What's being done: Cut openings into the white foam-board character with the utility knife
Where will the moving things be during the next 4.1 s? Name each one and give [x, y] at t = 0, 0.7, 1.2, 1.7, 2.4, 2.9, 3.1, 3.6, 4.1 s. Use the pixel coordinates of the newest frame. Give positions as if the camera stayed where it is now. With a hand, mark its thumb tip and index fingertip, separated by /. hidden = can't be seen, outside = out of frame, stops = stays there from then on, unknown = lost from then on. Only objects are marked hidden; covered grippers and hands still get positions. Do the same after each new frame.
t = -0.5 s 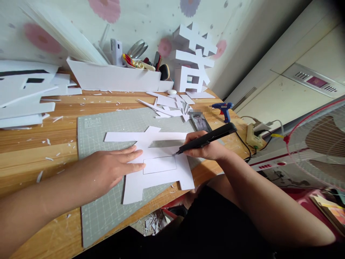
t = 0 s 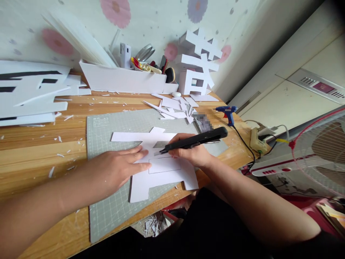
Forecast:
black utility knife: [195, 140] [185, 144] [188, 145] [192, 144] [204, 143] [211, 142] [211, 142] [205, 158] [185, 159]
flat white foam-board character: [161, 161] [161, 161] [161, 162] [160, 162] [161, 161] [161, 161] [161, 161] [157, 160] [147, 153]
left hand: [128, 165]/[151, 165] [129, 166]/[152, 165] [129, 166]/[152, 165] [128, 166]/[150, 166] [124, 164]/[148, 166] [123, 165]/[148, 166] [125, 165]/[149, 167] [121, 167]/[147, 164] [120, 169]/[140, 159]
right hand: [168, 153]/[170, 148] [160, 158]/[161, 154] [164, 159]/[163, 155] [167, 157]/[171, 155] [180, 156]/[184, 154] [187, 155]/[189, 153] [188, 155]/[191, 153] [185, 157]/[177, 153] [166, 150]/[161, 146]

